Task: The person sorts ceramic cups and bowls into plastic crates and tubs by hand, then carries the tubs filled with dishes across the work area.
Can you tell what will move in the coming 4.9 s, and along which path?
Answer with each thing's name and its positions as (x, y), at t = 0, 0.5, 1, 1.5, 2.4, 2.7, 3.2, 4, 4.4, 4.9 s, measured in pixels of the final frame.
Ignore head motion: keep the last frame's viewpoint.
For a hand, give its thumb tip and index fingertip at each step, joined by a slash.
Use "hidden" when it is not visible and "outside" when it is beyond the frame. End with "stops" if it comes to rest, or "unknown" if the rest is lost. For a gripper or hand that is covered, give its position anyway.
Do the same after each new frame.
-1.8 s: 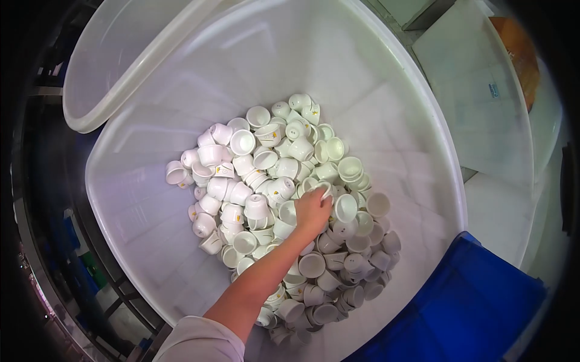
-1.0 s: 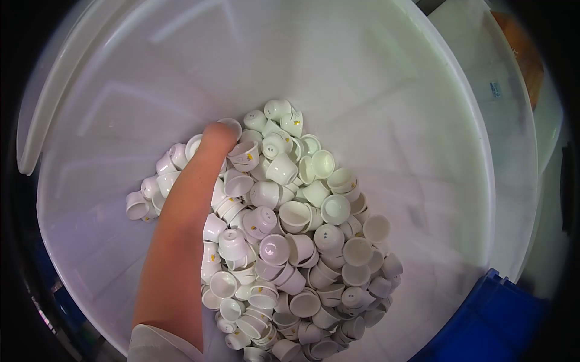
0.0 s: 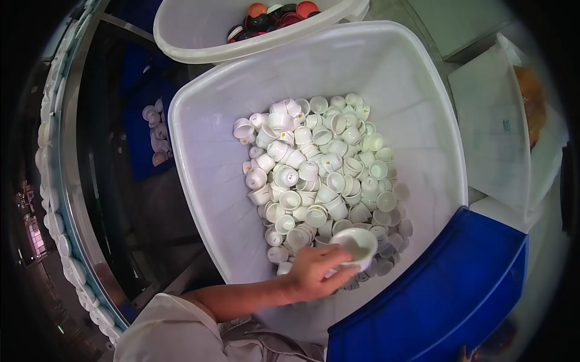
blue plastic crate: (444, 299) (441, 296) (438, 308) (440, 310) (431, 313) (430, 316) (423, 318) (424, 317) (448, 306) (444, 324)
bunch of white ceramic cups and bowls: (352, 250) outside outside hidden hidden hidden hidden (406, 339) (427, 295) (423, 311)
bunch of white ceramic cups and bowls: hidden hidden hidden hidden (324, 262) (318, 297) (301, 268) (333, 317) outside outside
left hand: (352, 273)/(349, 263) outside outside (321, 306)/(319, 304) (333, 264)/(323, 263) (323, 302)/(312, 300) (302, 274)/(291, 266) (336, 318)/(335, 308) outside outside
right hand: (463, 348)/(469, 345) (464, 349)/(467, 344) outside/(455, 356) (456, 359)/(461, 352) (460, 353)/(465, 349) (460, 353)/(464, 349) (462, 352)/(466, 347) (462, 353)/(467, 347) (461, 355)/(465, 349) outside/(459, 361)

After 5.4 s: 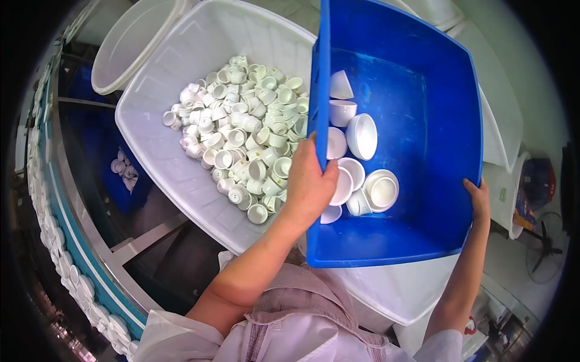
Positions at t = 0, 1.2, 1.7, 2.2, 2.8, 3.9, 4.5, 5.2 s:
blue plastic crate: (390, 140) (435, 253) (420, 305) (426, 320) (463, 320) (532, 217) (536, 148) (489, 28)
bunch of white ceramic cups and bowls: (350, 127) (432, 258) (419, 311) (422, 330) (459, 330) (530, 228) (535, 156) (484, 27)
bunch of white ceramic cups and bowls: (361, 190) (413, 296) (412, 330) (421, 336) (462, 329) (532, 232) (538, 175) (506, 64)
left hand: (334, 163)/(318, 136) (355, 304)/(349, 281) (363, 357)/(358, 348) outside/(373, 359) (435, 357)/(428, 354) (520, 261)/(514, 258) (535, 198)/(528, 190) (517, 73)/(498, 55)
right hand: (467, 180)/(466, 174) (455, 286)/(458, 282) (454, 312)/(458, 303) (453, 317)/(457, 301) (483, 305)/(485, 295) (542, 198)/(540, 189) (541, 131)/(537, 123) (496, 20)/(487, 13)

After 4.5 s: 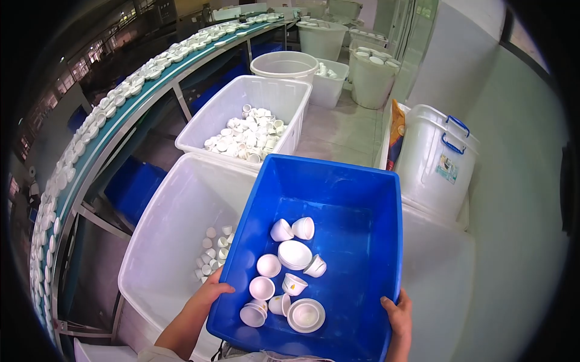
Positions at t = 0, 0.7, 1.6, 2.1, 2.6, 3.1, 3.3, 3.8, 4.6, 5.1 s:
blue plastic crate: (313, 258) (346, 116) (351, 55) (346, 45) (338, 34) (328, 34) (326, 38) (323, 37) (326, 26) (329, 29)
bunch of white ceramic cups and bowls: (290, 246) (332, 110) (343, 53) (338, 43) (332, 35) (326, 34) hidden hidden hidden hidden
bunch of white ceramic cups and bowls: (285, 310) (334, 140) (344, 61) (342, 49) (340, 37) (330, 36) hidden hidden hidden hidden
left hand: (232, 291)/(238, 266) (308, 121)/(306, 115) (332, 52)/(332, 53) (329, 46)/(329, 47) (326, 46)/(328, 49) (329, 51)/(333, 54) (330, 55)/(334, 57) (330, 56)/(334, 57) (327, 42)/(327, 44) (335, 41)/(334, 43)
right hand: (384, 299)/(387, 287) (408, 139)/(408, 138) (382, 66)/(383, 67) (368, 46)/(369, 47) (345, 22)/(345, 25) (322, 21)/(324, 24) (314, 26)/(317, 29) (308, 29)/(309, 31) (332, 14)/(329, 13) (338, 22)/(333, 22)

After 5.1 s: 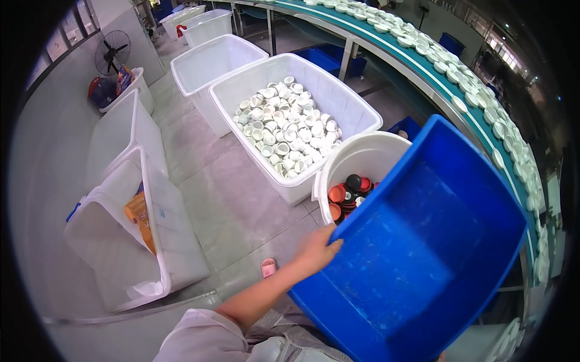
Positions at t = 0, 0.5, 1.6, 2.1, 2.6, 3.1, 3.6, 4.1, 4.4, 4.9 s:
blue plastic crate: (417, 249) (201, 167) (146, 115) (134, 81) (138, 59) (142, 45) (163, 32) (180, 28) (197, 22) (235, 14)
left hand: (340, 242)/(336, 233) (133, 200)/(132, 196) (106, 131)/(104, 134) (103, 98)/(102, 99) unknown
right hand: (452, 322)/(463, 304) (247, 187)/(252, 172) (174, 77)/(176, 80) (159, 67)/(160, 69) unknown

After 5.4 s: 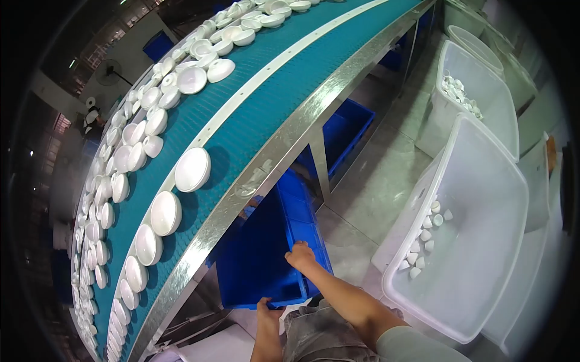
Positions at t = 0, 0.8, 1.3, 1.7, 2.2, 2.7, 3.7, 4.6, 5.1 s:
blue plastic crate: (267, 249) (324, 123) (345, 114) (353, 109) (341, 113) (361, 91) (383, 86) stops
left hand: (270, 298)/(270, 293) (287, 162)/(287, 161) (300, 142)/(303, 145) (360, 177)/(357, 177) (321, 148)/(316, 152) (350, 115)/(346, 117) (384, 278)/(381, 274) (439, 355)/(431, 357) (488, 338)/(479, 340)
right hand: (286, 254)/(299, 246) (414, 195)/(425, 182) (416, 195)/(426, 181) (424, 189)/(440, 177) (424, 182)/(438, 176) (424, 178)/(437, 180) (447, 344)/(450, 339) outside unknown

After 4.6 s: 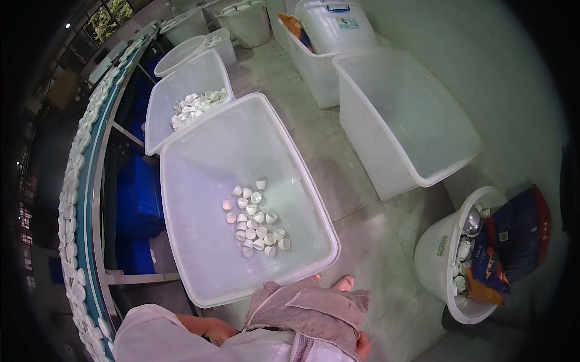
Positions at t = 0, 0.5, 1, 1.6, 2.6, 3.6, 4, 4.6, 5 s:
large translucent white plastic tub: (246, 204) (246, 204) (246, 204) (246, 204) (219, 218) (212, 207) (162, 217) stops
left hand: (234, 340)/(239, 343) (322, 268)/(319, 277) (331, 237)/(341, 248) (332, 242)/(344, 236) (282, 251)/(287, 246) (264, 214)/(271, 214) (252, 112)/(255, 116) (240, 61)/(240, 66) (234, 38)/(235, 41)
right hand: (350, 333)/(353, 328) (433, 222)/(433, 220) (365, 155)/(361, 152) (294, 121)/(295, 123) (238, 135)/(244, 136) (238, 130)/(245, 133) (261, 76)/(261, 85) (246, 31)/(246, 34) (246, 20)/(246, 22)

